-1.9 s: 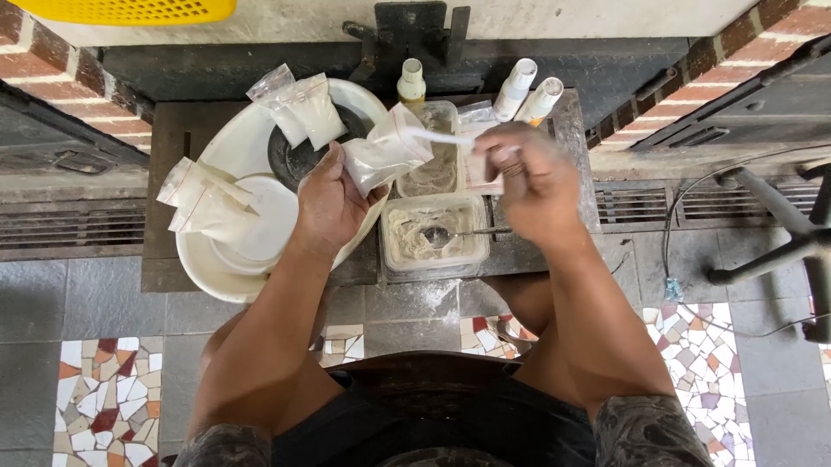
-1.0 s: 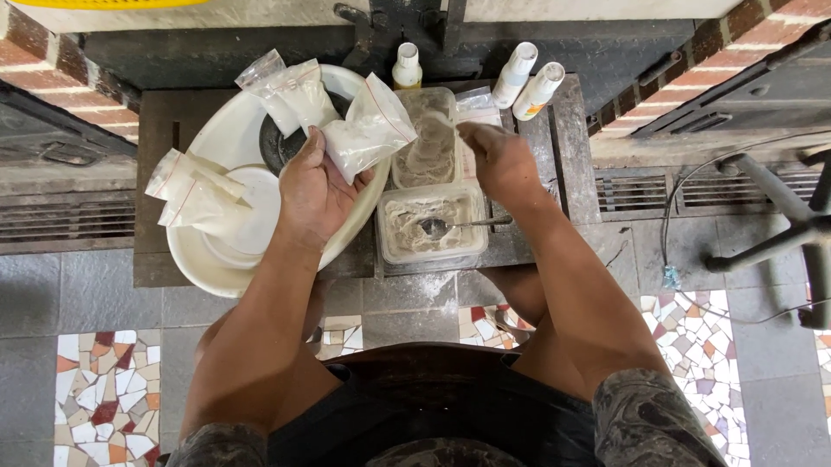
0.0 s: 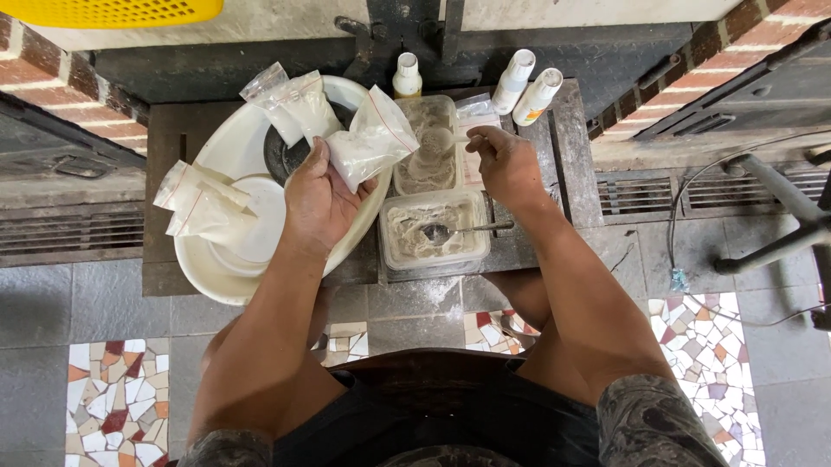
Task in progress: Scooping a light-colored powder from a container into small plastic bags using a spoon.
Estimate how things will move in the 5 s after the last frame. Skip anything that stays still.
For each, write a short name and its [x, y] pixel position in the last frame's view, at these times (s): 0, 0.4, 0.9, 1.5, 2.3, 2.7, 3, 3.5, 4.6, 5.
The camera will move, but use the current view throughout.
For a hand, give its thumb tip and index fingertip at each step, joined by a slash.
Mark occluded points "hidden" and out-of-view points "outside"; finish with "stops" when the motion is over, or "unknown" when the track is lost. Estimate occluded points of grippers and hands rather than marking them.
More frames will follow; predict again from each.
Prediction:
small clear zip bag of powder: [373, 140] [373, 142] [380, 149] [386, 150] [380, 144] [391, 148] [402, 154] [429, 138] [435, 165] [432, 150]
white plastic spoon: [458, 141] [476, 121] [482, 117] [446, 143] [459, 159] [457, 162] [456, 166] stops
left hand: [312, 138]/[345, 136] [314, 139]/[346, 138] [322, 140]/[354, 143] [330, 145]/[359, 145] [321, 142]/[353, 140] [335, 146]/[362, 141] [348, 150]/[374, 142] [378, 159]/[385, 143] [408, 182]/[416, 169] [390, 168]/[406, 154]
right hand: [484, 142]/[471, 135] [519, 118]/[499, 116] [559, 99]/[528, 105] [492, 148]/[470, 155] [479, 154]/[470, 151] [450, 147]/[445, 120] [434, 166]/[437, 160] [469, 138]/[469, 146] [472, 140]/[473, 146] [476, 140]/[481, 145]

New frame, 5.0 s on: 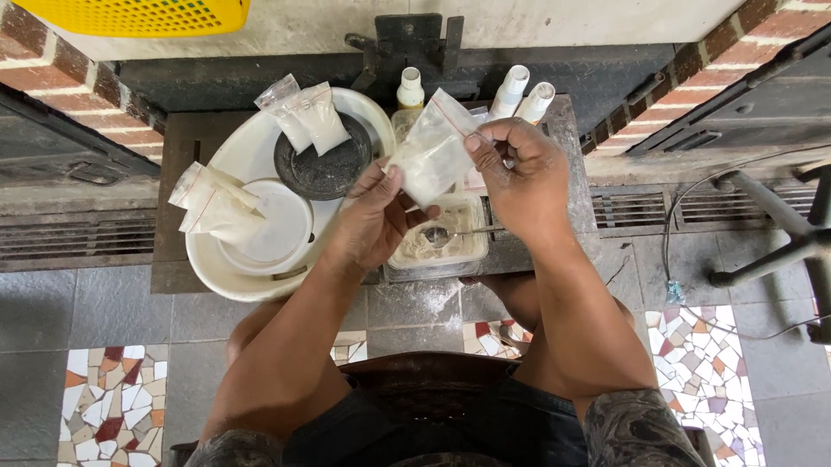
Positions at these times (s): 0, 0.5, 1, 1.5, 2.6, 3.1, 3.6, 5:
small clear zip bag of powder: [434, 149] [415, 145] [385, 125] [373, 121] [371, 128] [378, 140] [391, 148] [374, 149]
white plastic spoon: [454, 173] [454, 173] [454, 173] [454, 167] [461, 134] [493, 109] [485, 117] [458, 145]
left hand: [395, 165]/[410, 155] [371, 155]/[383, 152] [335, 140]/[350, 141] [327, 139]/[341, 137] [331, 140]/[341, 142] [343, 142]/[350, 141] [351, 154]/[360, 155] [341, 148]/[359, 147]
right hand: [475, 139]/[479, 144] [461, 144]/[465, 153] [484, 153]/[503, 131] [477, 157]/[476, 156] [485, 131]/[476, 130] [560, 101]/[543, 109] [540, 107]/[520, 117] [473, 146]/[469, 143]

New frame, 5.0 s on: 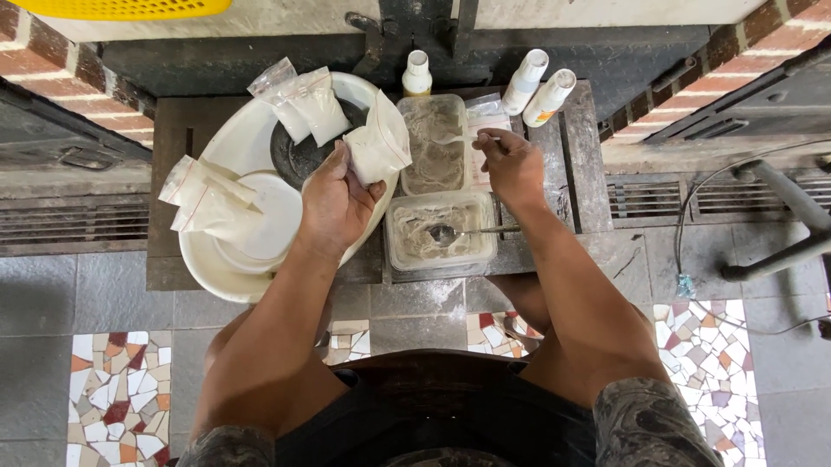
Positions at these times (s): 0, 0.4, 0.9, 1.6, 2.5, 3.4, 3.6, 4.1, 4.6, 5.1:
white plastic spoon: [467, 139] [477, 126] [491, 122] [461, 146] [504, 110] [462, 141] [472, 128] [478, 122] [459, 137] [468, 139]
left hand: [340, 141]/[360, 140] [338, 141]/[356, 138] [341, 142]/[357, 140] [347, 144]/[363, 141] [327, 137]/[346, 133] [326, 136]/[345, 132] [327, 136]/[344, 133] [333, 140]/[348, 134] [339, 141]/[354, 137] [325, 136]/[343, 134]
right hand: [483, 139]/[479, 135] [518, 119]/[502, 119] [558, 110]/[533, 117] [491, 159]/[473, 159] [571, 110]/[543, 108] [479, 147]/[470, 138] [509, 129]/[491, 124] [547, 120]/[524, 120] [520, 148]/[496, 153] [481, 146]/[473, 137]

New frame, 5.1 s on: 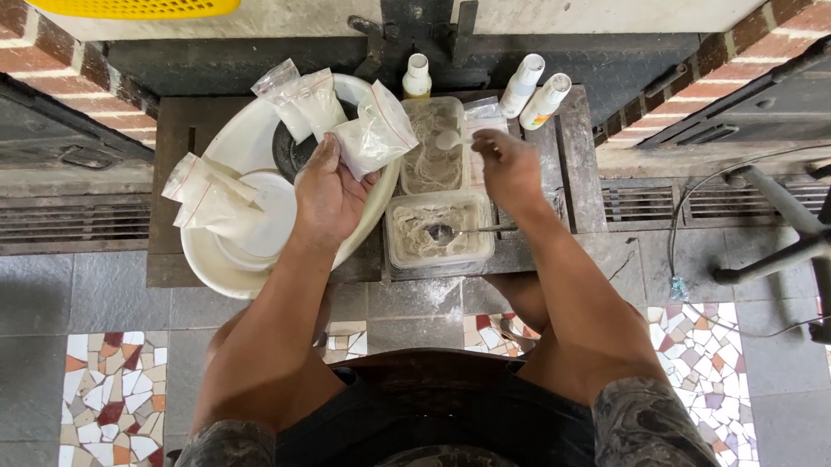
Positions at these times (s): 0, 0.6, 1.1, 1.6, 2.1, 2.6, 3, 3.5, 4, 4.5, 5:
small clear zip bag of powder: [373, 132] [373, 132] [379, 137] [386, 142] [390, 143] [374, 133] [373, 131] [376, 134] [380, 136] [391, 144] [396, 146]
white plastic spoon: [467, 140] [465, 133] [495, 109] [479, 121] [457, 136] [472, 148] [465, 153] [465, 148] [493, 117] [485, 124] [454, 146]
left hand: [329, 135]/[346, 134] [329, 135]/[345, 133] [333, 137]/[348, 134] [339, 139]/[355, 136] [343, 142]/[359, 140] [329, 135]/[345, 131] [328, 135]/[346, 128] [331, 136]/[347, 127] [333, 138]/[350, 132] [343, 141]/[361, 140] [349, 146]/[365, 142]
right hand: [480, 147]/[473, 139] [483, 143]/[471, 134] [562, 108]/[539, 112] [535, 121]/[514, 127] [524, 144]/[487, 153] [500, 138]/[491, 135] [478, 147]/[473, 146] [481, 148]/[474, 145] [554, 113]/[535, 112] [543, 120]/[526, 127] [494, 155]/[476, 163]

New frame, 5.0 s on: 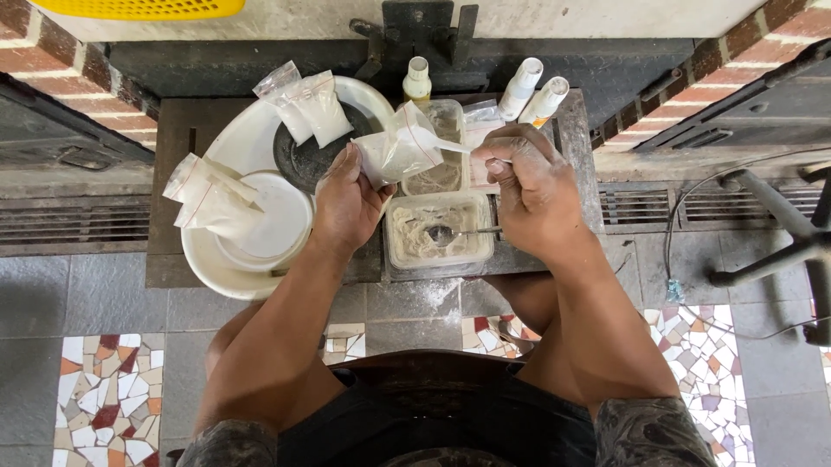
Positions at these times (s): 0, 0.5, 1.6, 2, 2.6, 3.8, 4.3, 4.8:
small clear zip bag of powder: [396, 148] [369, 130] [376, 138] [382, 143] [393, 148] [391, 142] [395, 145] [415, 163]
white plastic spoon: [454, 147] [487, 123] [480, 125] [482, 127] [483, 127] [473, 144] [463, 165] hidden
left hand: [349, 148]/[365, 143] [323, 138]/[342, 129] [330, 139]/[346, 138] [337, 143]/[352, 143] [348, 145]/[364, 144] [343, 145]/[361, 136] [346, 144]/[365, 137] [373, 155]/[389, 151]
right hand: [493, 155]/[476, 163] [539, 123]/[519, 123] [530, 124]/[513, 122] [542, 120]/[523, 126] [535, 119]/[520, 124] [509, 145]/[493, 140] [486, 163]/[481, 151] [443, 159]/[448, 143]

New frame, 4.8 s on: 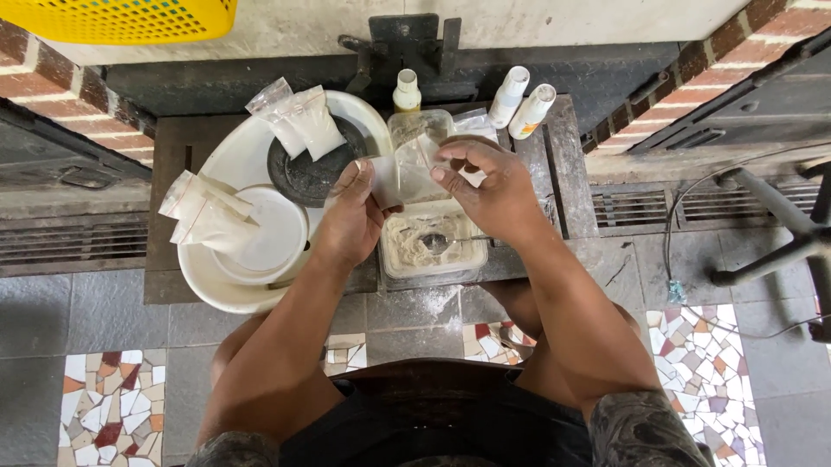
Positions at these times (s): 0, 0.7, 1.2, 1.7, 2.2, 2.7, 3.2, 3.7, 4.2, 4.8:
small clear zip bag of powder: [405, 173] [409, 175] [424, 166] [425, 171] [416, 165] [424, 192] [413, 177] [398, 168] [405, 166] [416, 171]
left hand: [364, 166]/[380, 161] [362, 166]/[378, 164] [352, 161]/[373, 160] [384, 170]/[404, 167] [375, 168]/[391, 163] [438, 220]/[423, 170] [428, 213]/[429, 194] [419, 203]/[409, 181] [422, 198]/[412, 171] [419, 199]/[411, 182]
right hand: [431, 169]/[436, 152] [433, 160]/[443, 159] [438, 162]/[445, 165] [442, 155]/[449, 155] [441, 155]/[451, 153] [437, 175]/[436, 180] [439, 188]/[441, 136] [422, 203]/[432, 178] [425, 200]/[431, 182] [421, 198]/[433, 192]

